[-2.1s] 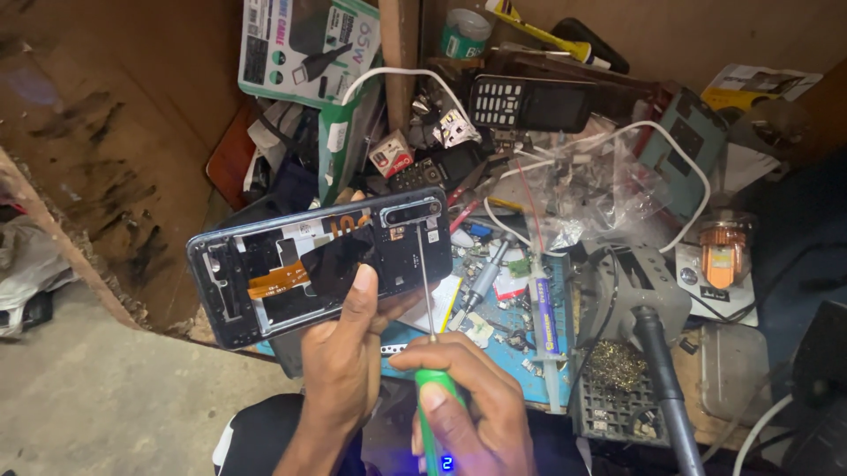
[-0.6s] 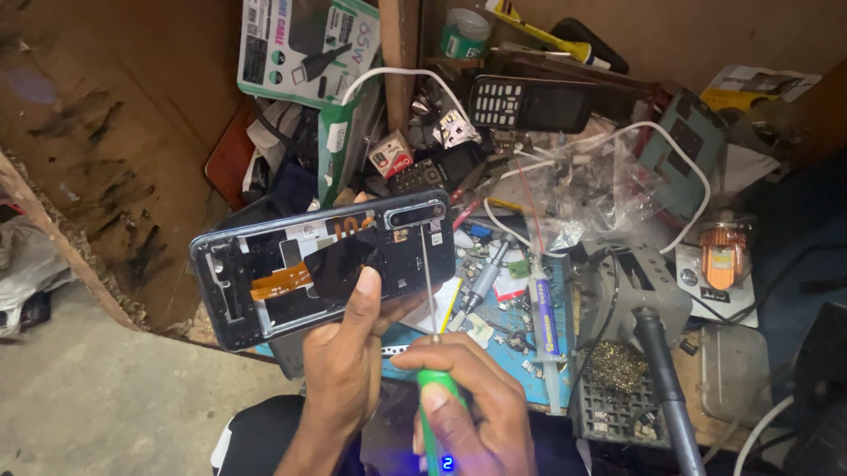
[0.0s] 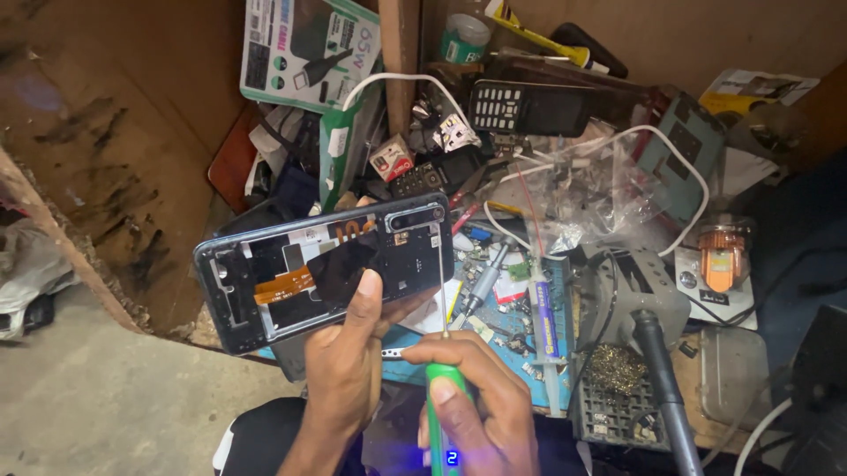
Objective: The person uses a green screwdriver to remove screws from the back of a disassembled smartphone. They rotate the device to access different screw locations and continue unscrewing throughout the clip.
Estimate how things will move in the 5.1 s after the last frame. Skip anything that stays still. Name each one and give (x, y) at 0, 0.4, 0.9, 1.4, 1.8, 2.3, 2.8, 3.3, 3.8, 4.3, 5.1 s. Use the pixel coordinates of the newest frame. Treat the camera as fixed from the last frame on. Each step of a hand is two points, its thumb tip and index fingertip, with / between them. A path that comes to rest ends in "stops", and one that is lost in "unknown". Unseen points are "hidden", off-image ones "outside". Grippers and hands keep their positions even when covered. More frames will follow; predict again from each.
disassembled smartphone with orange ribbon cable: (326, 274) (323, 274) (328, 278) (293, 269) (381, 310) (358, 284) (379, 297) (365, 298) (357, 299) (303, 291) (475, 304)
green electric screwdriver: (446, 383) (449, 379) (452, 377) (483, 365) (483, 366) (485, 363) (415, 418) (417, 416) (417, 420) (448, 394) (511, 368)
left hand: (365, 284)/(390, 253) (367, 283)/(391, 253) (370, 288)/(387, 255) (339, 286)/(310, 239) (386, 322)/(391, 270) (359, 270)/(343, 242) (349, 266)/(369, 272) (334, 262)/(343, 282) (322, 260)/(332, 288) (248, 255)/(269, 279) (348, 278)/(348, 327)
right hand: (440, 383)/(412, 360) (445, 379)/(417, 354) (448, 376)/(421, 356) (491, 366)/(461, 328) (487, 361)/(459, 332) (477, 354)/(459, 334) (420, 421)/(381, 425) (430, 422)/(386, 426) (413, 430)/(379, 423) (447, 404)/(406, 390) (479, 357)/(480, 336)

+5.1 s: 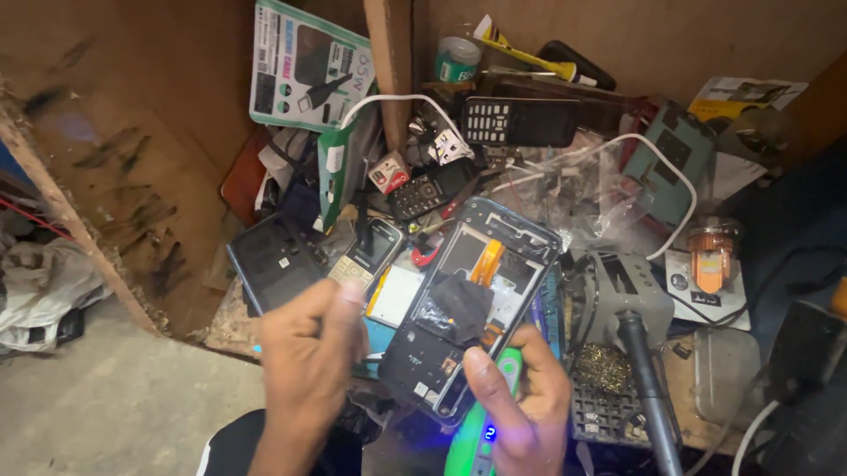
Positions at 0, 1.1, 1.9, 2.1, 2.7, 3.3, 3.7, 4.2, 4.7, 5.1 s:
disassembled smartphone with orange ribbon cable: (471, 309) (458, 282) (432, 254) (449, 266) (379, 239) (369, 242) (349, 233) stops
green electric screwdriver: (506, 370) (494, 355) (479, 357) (476, 356) (458, 363) (403, 404) (401, 410) (399, 414) (396, 417) (392, 420)
left hand: (350, 285)/(351, 331) (410, 286)/(408, 238) (389, 294)/(389, 243) (403, 310)/(410, 263) (293, 261)/(362, 236) (267, 266)/(325, 214) (236, 266)/(285, 209) (233, 264)/(288, 212) stops
right hand: (474, 360)/(476, 340) (498, 346)/(472, 329) (471, 355)/(465, 314) (462, 352)/(457, 327) (455, 360)/(482, 281) (403, 420)/(386, 344) (402, 428)/(381, 349) (395, 426)/(374, 354) (396, 426)/(361, 374) (398, 427)/(357, 391)

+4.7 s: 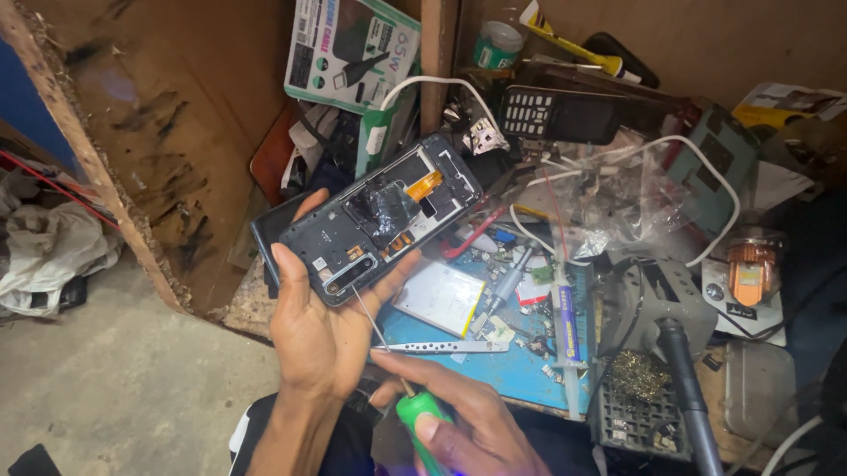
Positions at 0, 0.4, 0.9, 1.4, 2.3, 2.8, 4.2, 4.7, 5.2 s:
right hand: (426, 421)/(385, 365) (428, 423)/(381, 382) (420, 435)/(375, 414) (426, 428)/(382, 408) (417, 431)/(377, 411) (419, 429)/(380, 412) (412, 430)/(377, 415) (408, 430)/(373, 416) (426, 416)/(388, 398)

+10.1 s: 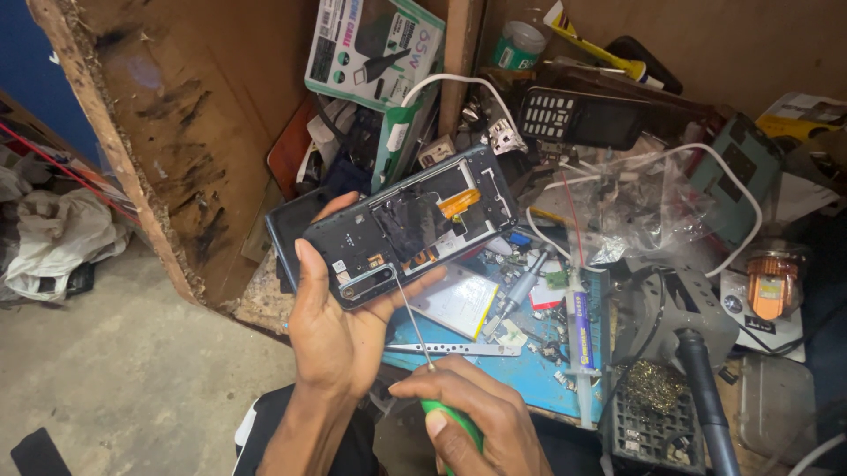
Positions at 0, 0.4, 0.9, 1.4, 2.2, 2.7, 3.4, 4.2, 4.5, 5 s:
disassembled smartphone with orange ribbon cable: (409, 226) (410, 227) (410, 226) (410, 226) (412, 230) (409, 228) (407, 226) (415, 229) (421, 233) (471, 260)
green electric screwdriver: (443, 411) (444, 410) (443, 411) (443, 411) (443, 412) (441, 413) (442, 415) (442, 410) (443, 409) (463, 391)
left hand: (292, 240)/(353, 197) (293, 239)/(353, 198) (293, 239)/(352, 196) (293, 239)/(352, 196) (293, 239)/(355, 198) (289, 240)/(352, 198) (289, 241)/(349, 197) (294, 240)/(357, 199) (302, 242)/(363, 200) (349, 254)/(407, 222)
right hand: (430, 407)/(404, 393) (429, 405)/(405, 389) (428, 416)/(406, 390) (428, 413)/(406, 390) (434, 412)/(406, 399) (427, 416)/(406, 396) (426, 420)/(405, 397) (425, 411)/(406, 391) (428, 413)/(407, 389) (460, 394)/(434, 358)

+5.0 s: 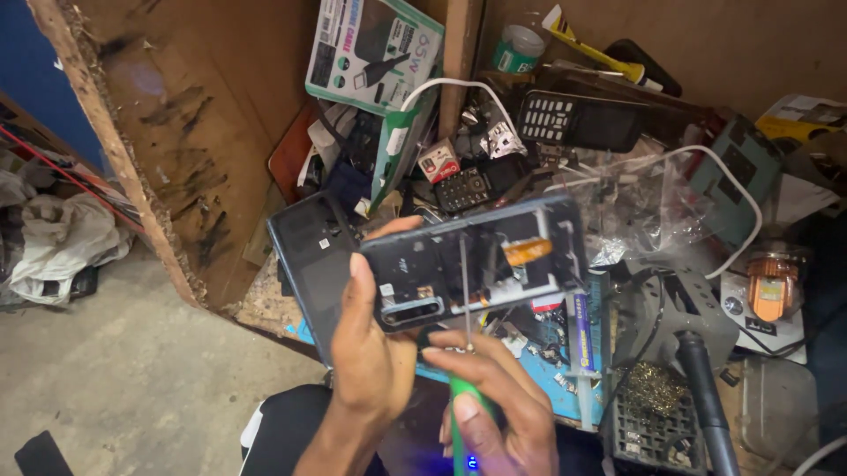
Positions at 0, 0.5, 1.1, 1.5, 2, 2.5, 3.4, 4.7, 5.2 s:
disassembled smartphone with orange ribbon cable: (474, 262) (492, 245) (418, 259) (431, 265) (382, 261) stops
green electric screwdriver: (467, 393) (514, 367) (521, 364) (541, 360) (473, 383) (477, 385) (471, 385) (473, 386) (483, 383)
left hand: (353, 257)/(410, 225) (448, 297)/(419, 229) (448, 299)/(430, 242) (453, 296)/(455, 270) (412, 276)/(420, 252) (414, 278)/(423, 254) stops
right hand: (464, 396)/(437, 360) (510, 381)/(505, 316) (516, 376)/(523, 310) (541, 363)/(553, 293) (479, 396)/(479, 313) (485, 393)/(483, 308) (479, 397)/(476, 313) (481, 398)/(478, 313) (492, 392)/(496, 304)

